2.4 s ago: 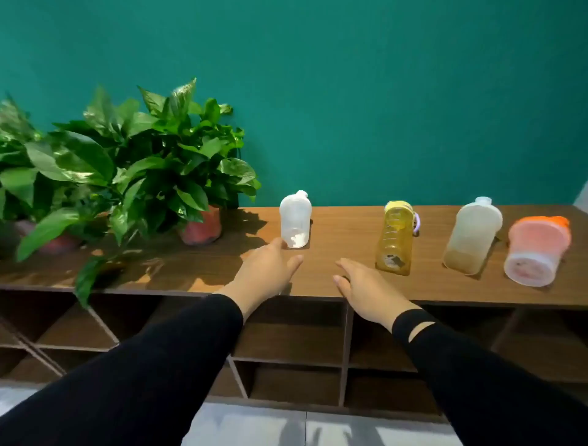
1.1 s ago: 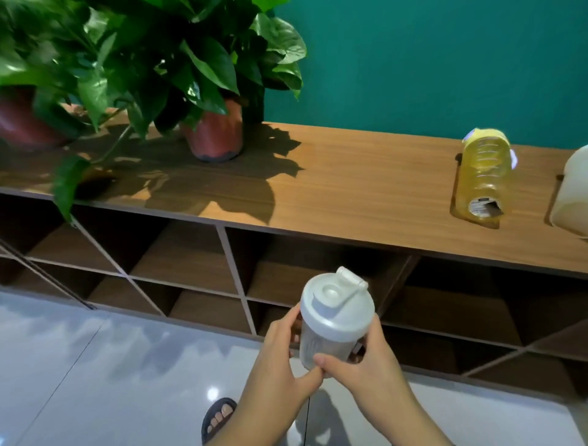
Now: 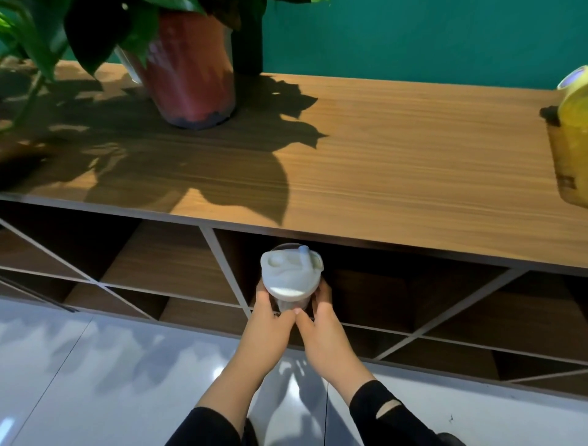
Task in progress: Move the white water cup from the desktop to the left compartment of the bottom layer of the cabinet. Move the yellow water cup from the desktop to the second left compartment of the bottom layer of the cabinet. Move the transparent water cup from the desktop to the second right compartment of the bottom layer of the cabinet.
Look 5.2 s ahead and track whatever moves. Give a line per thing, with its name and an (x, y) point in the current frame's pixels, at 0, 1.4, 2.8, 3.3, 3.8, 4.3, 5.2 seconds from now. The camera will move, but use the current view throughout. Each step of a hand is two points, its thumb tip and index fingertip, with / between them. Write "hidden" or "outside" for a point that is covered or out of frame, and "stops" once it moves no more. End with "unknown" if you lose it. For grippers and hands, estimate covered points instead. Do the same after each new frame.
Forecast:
yellow water bottle: (575, 129) outside (368, 306) (375, 284) (377, 279) (376, 277) (428, 292)
left hand: (295, 310)/(276, 273) (375, 329)/(390, 346) (390, 358)/(369, 303) (391, 316)/(366, 268) (379, 309)/(366, 262) (378, 315)/(352, 258) outside
right hand: (296, 308)/(310, 270) outside (377, 348)/(397, 300) (380, 307)/(402, 279) (384, 303)/(403, 266) (386, 310)/(403, 274) outside

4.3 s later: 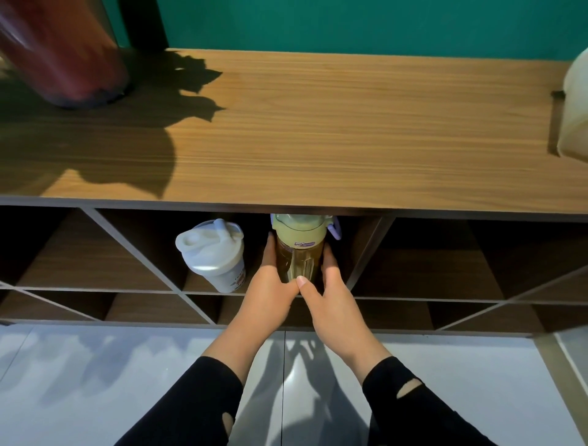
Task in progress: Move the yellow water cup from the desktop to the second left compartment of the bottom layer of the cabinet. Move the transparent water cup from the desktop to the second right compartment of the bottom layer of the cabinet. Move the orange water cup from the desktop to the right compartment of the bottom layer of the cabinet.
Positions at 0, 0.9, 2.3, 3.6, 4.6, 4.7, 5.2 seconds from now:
translucent shaker cup with grey lid: (575, 110) (575, 110) (466, 333) (417, 256) outside stops
left hand: (300, 281)/(275, 230) (459, 148)/(449, 126) (508, 401)/(448, 290) (402, 306)/(419, 270) (587, 150)/(570, 130) outside/(566, 131) outside
right hand: (301, 275)/(320, 240) outside (447, 399)/(470, 314) (412, 298)/(429, 271) outside outside outside

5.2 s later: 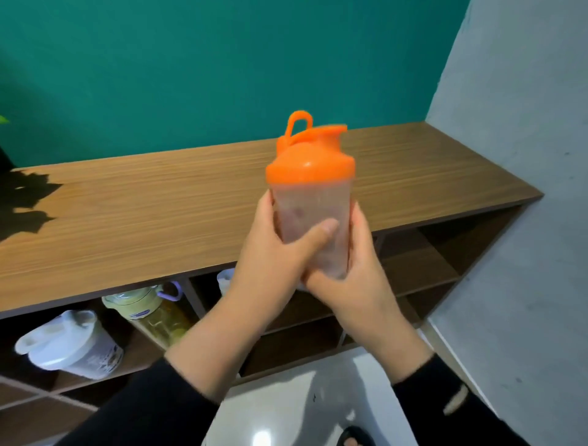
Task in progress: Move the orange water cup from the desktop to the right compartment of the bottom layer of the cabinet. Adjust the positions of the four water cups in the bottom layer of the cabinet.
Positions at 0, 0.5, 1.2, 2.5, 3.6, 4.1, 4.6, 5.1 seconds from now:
translucent shaker cup with grey lid: (227, 280) (227, 280) (227, 280) (227, 280) (245, 290) (256, 289) stops
shaker cup with orange lid: (311, 207) (321, 333) (318, 288) (317, 279) stops
left hand: (336, 225)/(303, 184) (339, 361)/(312, 304) (328, 310)/(299, 280) (305, 316)/(301, 310) (249, 327)/(235, 295) (181, 361)/(196, 355) (144, 352)/(144, 322) (145, 348)/(146, 314)
right hand: (298, 271)/(333, 197) (305, 353)/(329, 303) (313, 305)/(328, 283) (331, 319)/(330, 311) (268, 319)/(271, 289) (245, 359)/(238, 371) (151, 353)/(171, 317) (160, 341)/(177, 319)

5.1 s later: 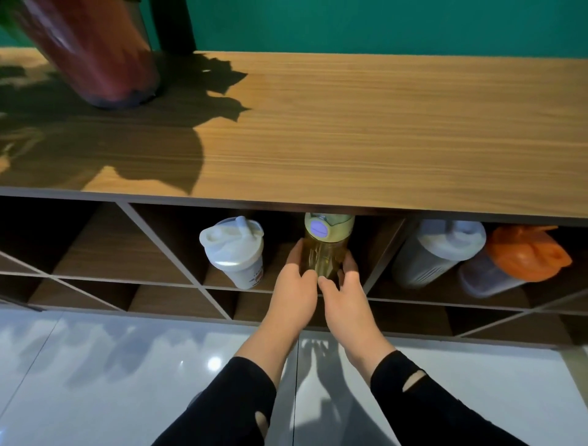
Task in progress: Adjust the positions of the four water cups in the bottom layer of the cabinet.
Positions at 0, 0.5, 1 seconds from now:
left hand: (309, 278)/(306, 241) (315, 285)/(307, 247) (232, 289)/(216, 259)
right hand: (323, 276)/(335, 257) (326, 284)/(333, 274) (252, 295)/(258, 262)

